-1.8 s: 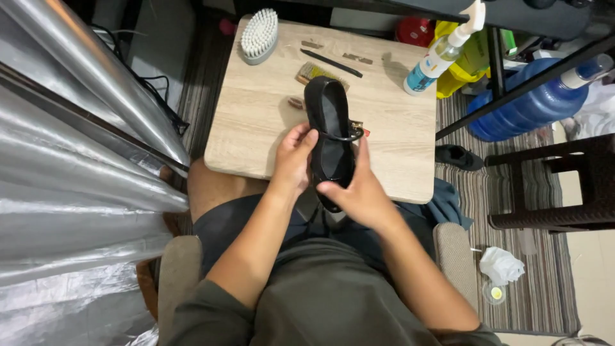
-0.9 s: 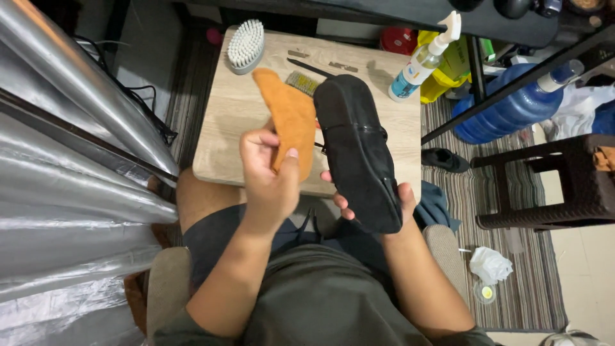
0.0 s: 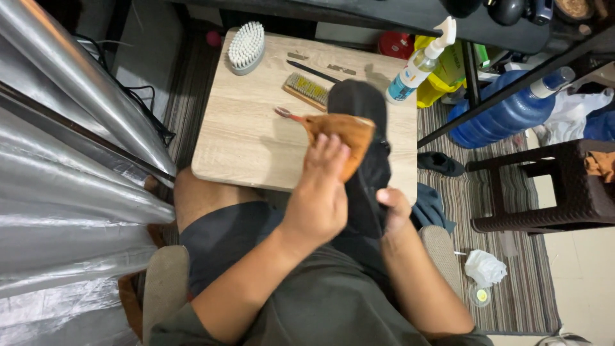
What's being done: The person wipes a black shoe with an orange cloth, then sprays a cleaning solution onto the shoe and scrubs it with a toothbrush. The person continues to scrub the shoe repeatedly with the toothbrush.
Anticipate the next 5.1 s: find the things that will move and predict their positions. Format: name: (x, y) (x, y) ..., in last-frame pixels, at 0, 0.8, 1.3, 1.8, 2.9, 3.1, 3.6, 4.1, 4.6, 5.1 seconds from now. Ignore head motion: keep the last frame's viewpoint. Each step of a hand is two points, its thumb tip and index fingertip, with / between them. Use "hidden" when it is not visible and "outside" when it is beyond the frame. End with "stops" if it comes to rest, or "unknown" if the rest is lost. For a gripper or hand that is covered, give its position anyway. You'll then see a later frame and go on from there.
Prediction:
black strap shoe: (367, 165) (352, 137) (285, 183) (296, 189) (279, 174) (285, 169) (293, 158) (287, 152) (283, 145) (288, 136)
orange cloth: (341, 141) (316, 179) (324, 159) (350, 171) (349, 162) (346, 155) (341, 168) (318, 181) (368, 167) (385, 167)
left hand: (337, 178)/(345, 146) (302, 165)/(303, 141) (254, 146)/(294, 135) (275, 147)/(307, 140) (240, 141)/(299, 137) (244, 133)/(305, 129) (260, 122)/(311, 124) (264, 123)/(308, 126) (242, 114)/(292, 114) (242, 113)/(291, 112)
right hand: (384, 195)/(353, 163) (337, 185)/(362, 140) (325, 177)/(342, 145) (361, 164)/(363, 148) (371, 154)/(390, 128) (345, 165)/(363, 141) (340, 179)/(351, 175) (315, 204)/(312, 185) (368, 163)/(369, 159) (400, 158)/(390, 157)

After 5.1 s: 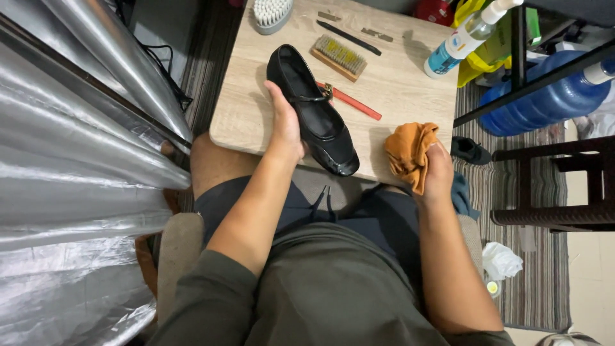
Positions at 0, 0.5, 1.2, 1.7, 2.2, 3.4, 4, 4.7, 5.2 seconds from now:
black strap shoe: (312, 111) (323, 106) (318, 103) (320, 101) (320, 102) (378, 181) (381, 187) (370, 192) (396, 159)
orange cloth: (411, 152) (401, 154) (422, 148) (419, 147) (416, 149) (435, 131) (421, 125) (400, 121) (460, 113)
left hand: (265, 82)/(317, 84) (296, 89)/(285, 93) (331, 104)/(282, 97) (336, 105)/(282, 95) (341, 106)/(283, 93) (376, 190)/(377, 132) (378, 194)/(388, 138) (380, 180)/(379, 128) (381, 197)/(371, 137)
right hand: (429, 144)/(419, 142) (419, 140)/(408, 148) (439, 125)/(426, 135) (421, 129)/(415, 121) (392, 145)/(406, 105) (415, 148)/(413, 130) (419, 117)/(424, 104) (397, 118)/(413, 108) (457, 106)/(474, 105)

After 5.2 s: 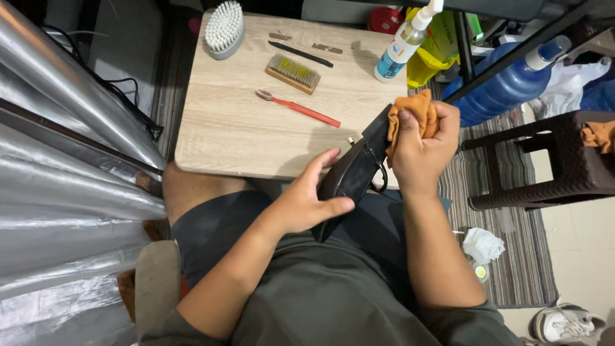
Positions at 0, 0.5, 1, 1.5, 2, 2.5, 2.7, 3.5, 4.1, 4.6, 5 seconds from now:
black strap shoe: (354, 171) (360, 140) (347, 166) (305, 142) (289, 131) (289, 131) (289, 131) (289, 131) (299, 141) (292, 124) (283, 114)
orange cloth: (411, 117) (357, 171) (392, 118) (382, 140) (348, 169) (323, 200) (318, 146) (379, 138) (371, 146) (389, 141) (334, 109)
left hand: (350, 207)/(334, 149) (351, 198)/(328, 150) (350, 210)/(334, 154) (300, 152)/(296, 137) (306, 158)/(298, 176) (315, 222)/(307, 132) (372, 229)/(346, 144) (358, 178)/(369, 168) (274, 65)/(283, 84) (200, 91)/(277, 71) (236, 132)/(320, 90)
right hand: (408, 111)/(423, 108) (345, 174)/(370, 160) (381, 113)/(406, 117) (399, 133)/(398, 134) (357, 178)/(358, 159) (336, 242)/(318, 171) (365, 170)/(349, 136) (415, 125)/(390, 112) (387, 137)/(380, 124) (412, 152)/(411, 111) (298, 170)/(302, 136)

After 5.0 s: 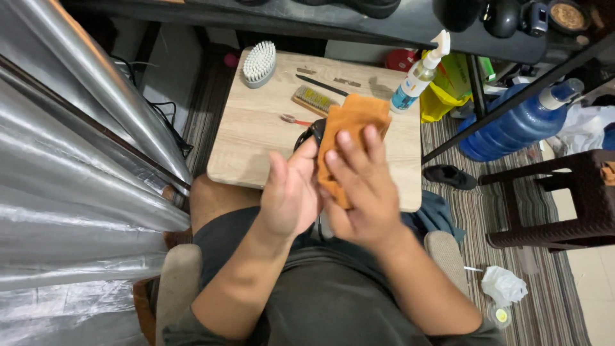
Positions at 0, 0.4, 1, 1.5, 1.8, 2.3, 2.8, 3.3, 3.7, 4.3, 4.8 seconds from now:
black strap shoe: (313, 135) (332, 132) (322, 146) (343, 135) (324, 142) (293, 142) (289, 175) (284, 195) (288, 191) (288, 192) (293, 204)
orange cloth: (354, 135) (339, 174) (362, 136) (356, 164) (357, 189) (318, 186) (389, 169) (301, 185) (346, 151) (394, 158) (394, 158)
left hand: (271, 149)/(342, 119) (256, 143)/(340, 119) (271, 162)/(356, 130) (271, 148)/(345, 131) (247, 135)/(313, 114) (223, 144)/(271, 122) (228, 149)/(274, 181) (235, 168)/(263, 207) (231, 165)/(253, 197) (225, 163)/(246, 193) (278, 202)/(268, 215)
right hand: (318, 185)/(325, 155) (331, 210)/(323, 195) (333, 184)/(339, 160) (338, 201)/(332, 187) (366, 204)/(354, 187) (323, 202)/(312, 188) (399, 175)/(397, 161) (306, 217)/(291, 198) (354, 156)/(354, 150) (350, 184)/(362, 150) (321, 187)/(315, 165)

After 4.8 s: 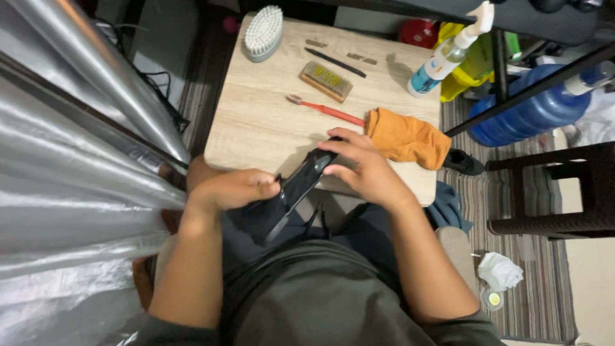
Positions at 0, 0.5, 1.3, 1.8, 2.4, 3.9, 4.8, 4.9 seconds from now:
black strap shoe: (293, 190) (304, 177) (293, 157) (294, 167) (296, 168) (275, 156) (283, 169) (285, 167)
spray bottle with blue label: (441, 62) (441, 62) (355, 220) (340, 233) (340, 233) (412, 79) stops
red toothbrush: (327, 110) (327, 110) (327, 110) (327, 110) (327, 110) (334, 118) (314, 171) (322, 166)
left hand: (277, 184)/(267, 198) (290, 183)/(303, 168) (281, 167)/(295, 145) (279, 157)/(292, 147) (279, 161)/(291, 151) (252, 155)/(266, 143) (262, 148)/(275, 149) (264, 147)/(278, 148)
right hand: (324, 171)/(318, 146) (456, 68)/(503, 56) (349, 227)/(338, 165) (323, 213)/(316, 191) (322, 212)/(315, 187) (343, 128)/(337, 114) (324, 184)/(310, 176) (328, 177)/(320, 168)

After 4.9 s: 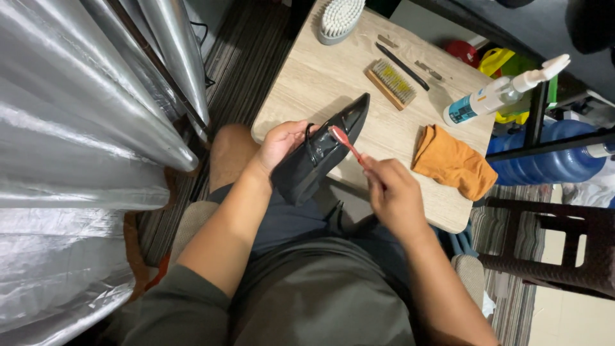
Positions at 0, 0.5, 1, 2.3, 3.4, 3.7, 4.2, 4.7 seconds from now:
red toothbrush: (361, 160) (336, 182) (362, 167) (337, 185) (353, 177) (370, 164) (365, 166) (342, 181)
left hand: (304, 125)/(318, 129) (304, 125)/(317, 136) (307, 137)/(323, 140) (311, 140)/(325, 139) (310, 139)/(325, 141) (310, 139)/(325, 138) (310, 139)/(324, 137) (316, 139)/(329, 138)
right hand: (367, 172)/(361, 161) (346, 199)/(338, 188) (372, 187)/(366, 174) (345, 202)/(338, 191) (360, 197)/(354, 192) (378, 182)/(375, 174) (375, 185)/(370, 178) (349, 197)/(345, 187)

